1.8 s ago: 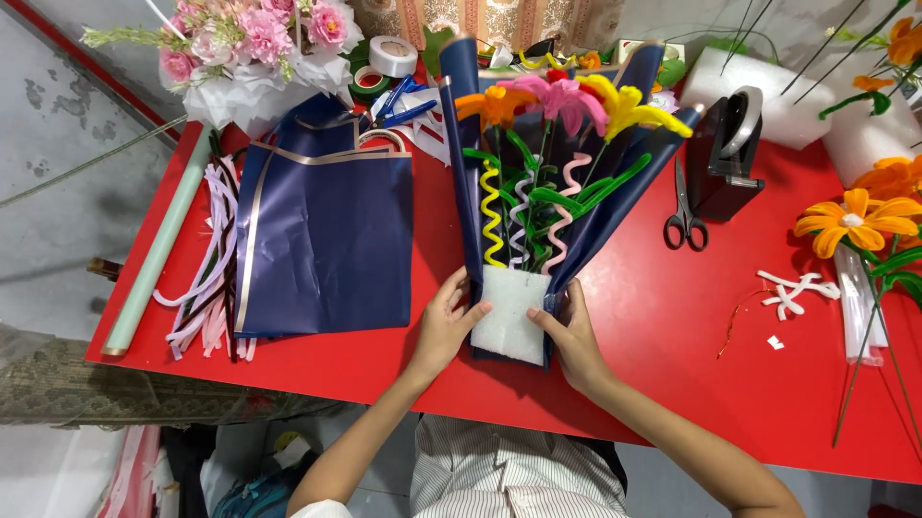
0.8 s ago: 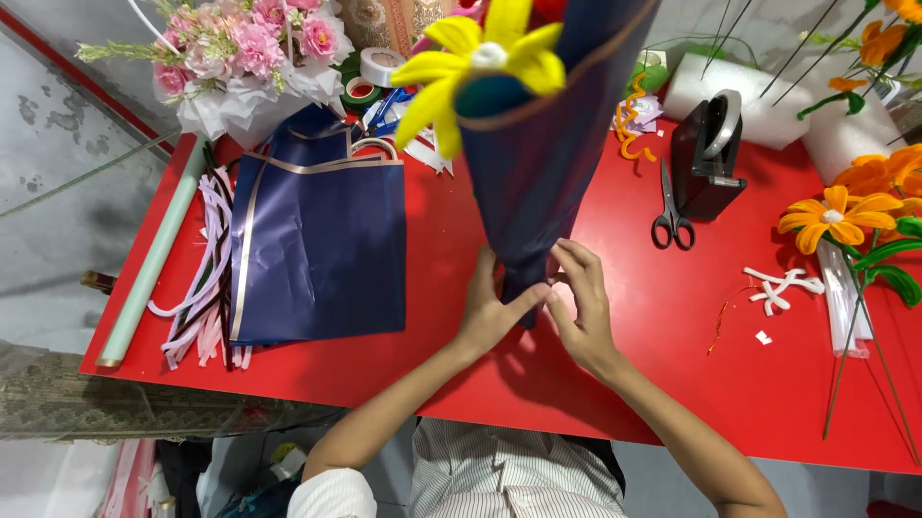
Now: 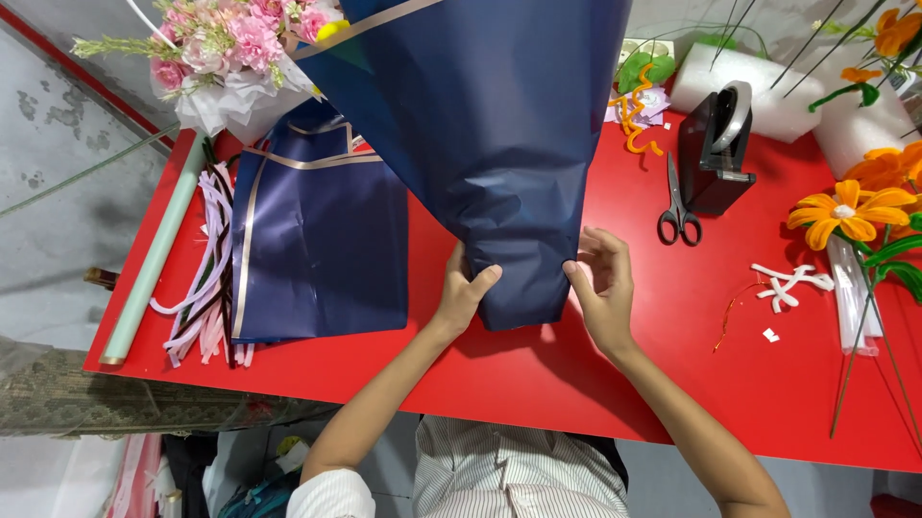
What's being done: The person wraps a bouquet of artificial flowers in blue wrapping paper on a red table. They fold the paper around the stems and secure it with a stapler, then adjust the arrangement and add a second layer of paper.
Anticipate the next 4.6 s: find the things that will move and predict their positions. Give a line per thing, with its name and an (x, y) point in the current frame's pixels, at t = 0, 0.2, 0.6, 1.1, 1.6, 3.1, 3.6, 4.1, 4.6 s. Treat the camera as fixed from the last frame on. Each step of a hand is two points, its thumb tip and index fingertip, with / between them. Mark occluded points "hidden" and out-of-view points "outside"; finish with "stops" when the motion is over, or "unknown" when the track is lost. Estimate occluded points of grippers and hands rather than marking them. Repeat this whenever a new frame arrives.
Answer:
pipe-cleaner flower bouquet in navy paper: (497, 137) (497, 137) (512, 150) (542, 151) (557, 152) (521, 145) (499, 137) stops
left hand: (501, 265)/(486, 226) (496, 263)/(487, 229) (493, 263)/(500, 239) (509, 257)/(480, 206) (551, 298)/(488, 211) (517, 278)/(461, 201) stops
right hand: (567, 260)/(589, 227) (562, 262)/(565, 235) (546, 278)/(530, 255) (548, 271)/(544, 244) (540, 282)/(548, 267) (558, 261)/(554, 229) (745, 159)/(737, 167) (740, 159)/(737, 164) (728, 189)/(723, 195)

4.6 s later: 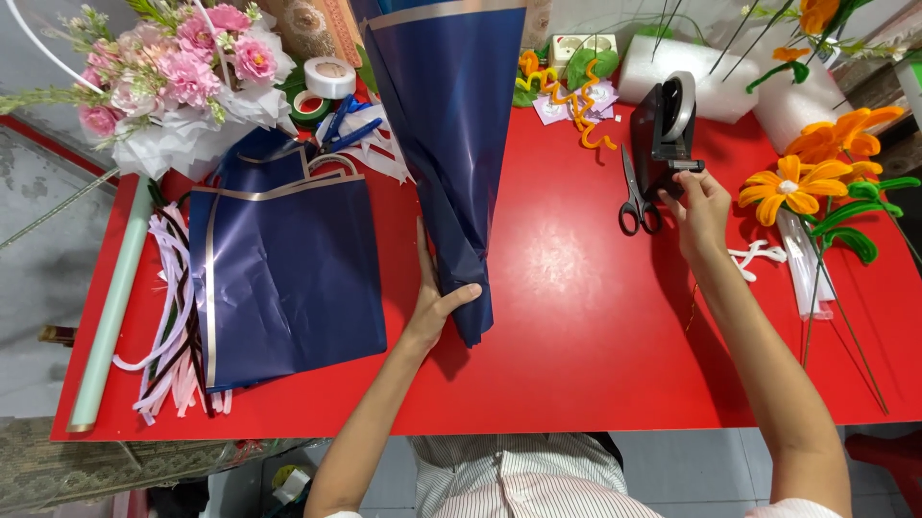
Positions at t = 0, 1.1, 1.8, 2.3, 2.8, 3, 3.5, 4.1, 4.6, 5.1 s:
pipe-cleaner flower bouquet in navy paper: (452, 151) (446, 158) (450, 163) (450, 166) (445, 163) (440, 164) (441, 164) (453, 169) (441, 173) (445, 173)
left hand: (483, 285)/(420, 218) (477, 274)/(438, 222) (477, 281)/(420, 217) (476, 281)/(417, 217) (478, 280)/(413, 216) (477, 280)/(409, 218) (480, 286)/(412, 221) (474, 285)/(479, 247) (466, 275)/(475, 270) (475, 273)/(475, 255)
right hand: (681, 173)/(678, 179) (602, 227)/(595, 222) (501, 274)/(484, 215) (492, 270)/(476, 208) (483, 270)/(477, 197) (482, 270)/(477, 191) (477, 272)/(508, 176) (467, 282)/(507, 186) (480, 268)/(509, 188) (468, 265)/(514, 183)

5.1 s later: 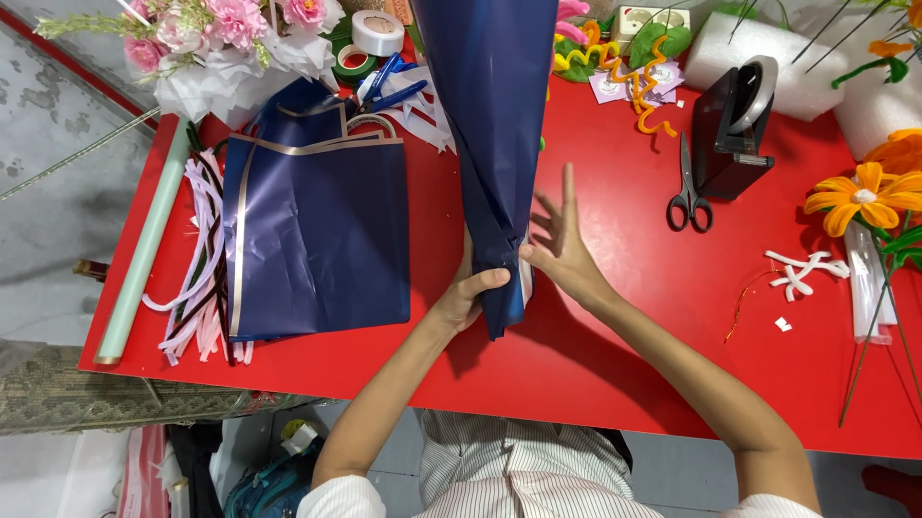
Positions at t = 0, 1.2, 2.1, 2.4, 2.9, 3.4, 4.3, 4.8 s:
pipe-cleaner flower bouquet in navy paper: (500, 144) (508, 151) (534, 201) (529, 202) (505, 179) (497, 188) (491, 183) (486, 182)
left hand: (522, 254)/(521, 235) (485, 277)/(513, 245) (514, 277)/(485, 271) (494, 277)/(451, 232) (489, 281)/(447, 214) (457, 297)/(458, 236) (452, 291)/(454, 235) (446, 290)/(448, 230)
right hand: (512, 245)/(569, 163) (525, 264)/(509, 242) (543, 280)/(552, 279) (600, 248)/(596, 225) (528, 240)/(516, 221) (520, 242)/(513, 239) (521, 240)/(507, 229) (516, 236)/(506, 228)

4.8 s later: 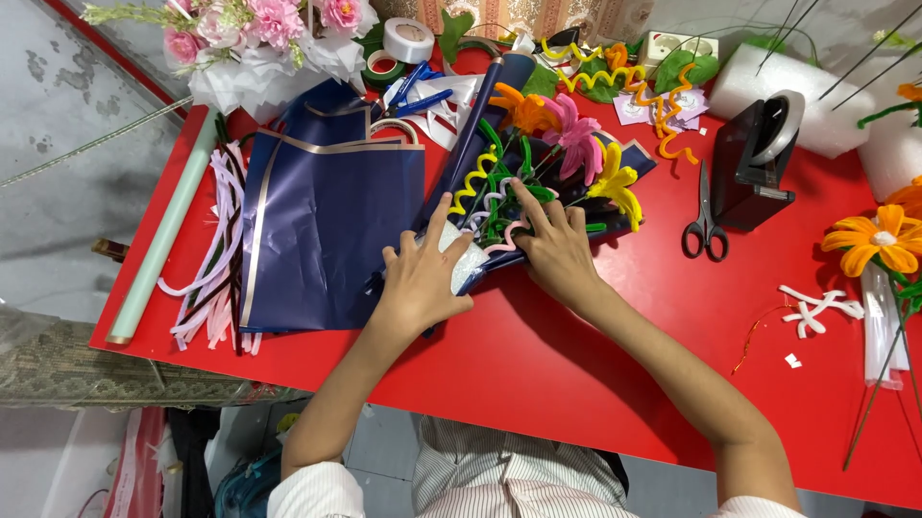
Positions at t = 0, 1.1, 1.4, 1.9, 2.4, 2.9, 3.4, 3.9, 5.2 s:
pipe-cleaner flower bouquet in navy paper: (507, 194) (509, 217) (506, 217) (506, 216) (502, 217) (502, 217) (515, 217) (550, 233) (555, 230)
left hand: (460, 299)/(467, 239) (455, 310)/(470, 249) (453, 308)/(468, 248) (450, 307)/(467, 249) (445, 307)/(463, 245) (448, 308)/(466, 248) (481, 320)/(478, 257) (504, 235)/(511, 232) (520, 230)/(525, 219)
right hand: (532, 251)/(523, 242) (529, 205)/(511, 209) (528, 194)/(519, 206) (512, 203)/(526, 212) (472, 206)/(522, 207) (468, 209)/(518, 208) (498, 194)/(525, 210) (599, 298)/(582, 267) (620, 302)/(598, 276)

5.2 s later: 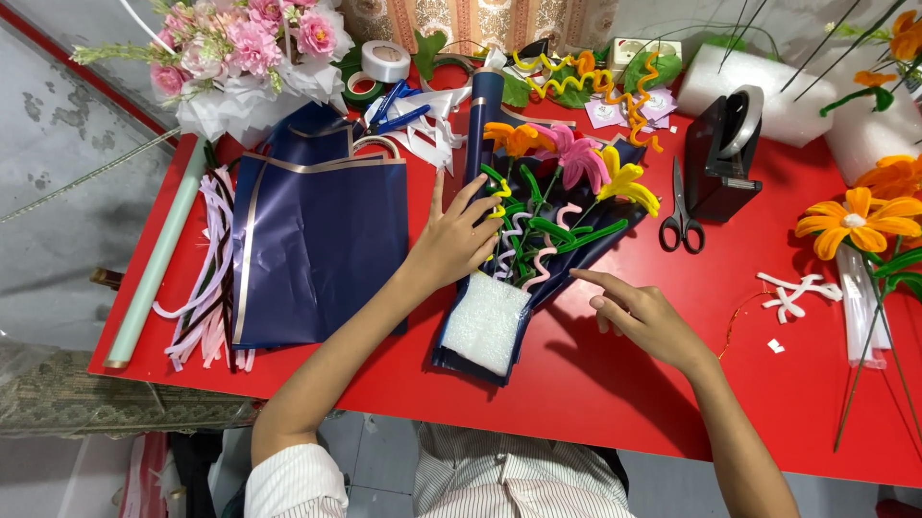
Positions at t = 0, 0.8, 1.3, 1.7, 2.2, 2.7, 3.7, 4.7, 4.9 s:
left hand: (497, 235)/(501, 225) (521, 227)/(518, 223) (509, 230)/(510, 219) (509, 232)/(509, 221) (519, 233)/(520, 221) (529, 230)/(539, 214) (521, 222)/(531, 211) (532, 202)/(553, 196) (549, 188)/(550, 199)
right hand: (596, 299)/(574, 275) (587, 221)/(571, 211) (549, 208)/(548, 202) (569, 211)/(572, 203) (575, 210)/(572, 197) (616, 236)/(622, 232) (607, 238)/(605, 231) (615, 230)/(610, 216) (638, 233)/(626, 224)

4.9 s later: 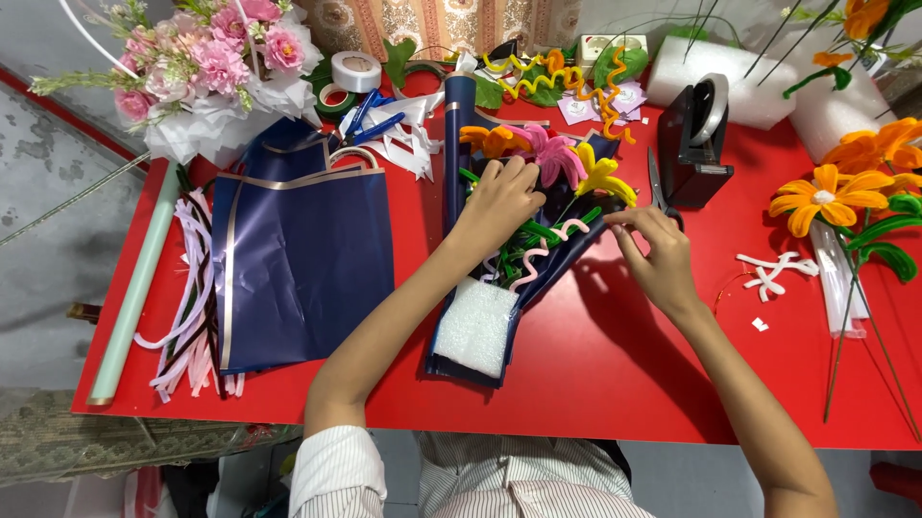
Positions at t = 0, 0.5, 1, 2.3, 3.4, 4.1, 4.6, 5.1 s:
pipe-cleaner flower bouquet in navy paper: (514, 233) (515, 232) (515, 230) (509, 230) (465, 242) (447, 237) stops
left hand: (526, 188)/(528, 199) (558, 190)/(541, 200) (535, 192)/(524, 200) (459, 284)/(427, 248) (401, 295)/(386, 266) (375, 290)/(369, 261) stops
right hand: (616, 226)/(604, 218) (628, 230)/(615, 224) (621, 234)/(610, 228) (579, 282)/(562, 284) (559, 265)/(550, 228) (504, 280)/(485, 253) (492, 290)/(477, 265) (484, 296)/(492, 270)

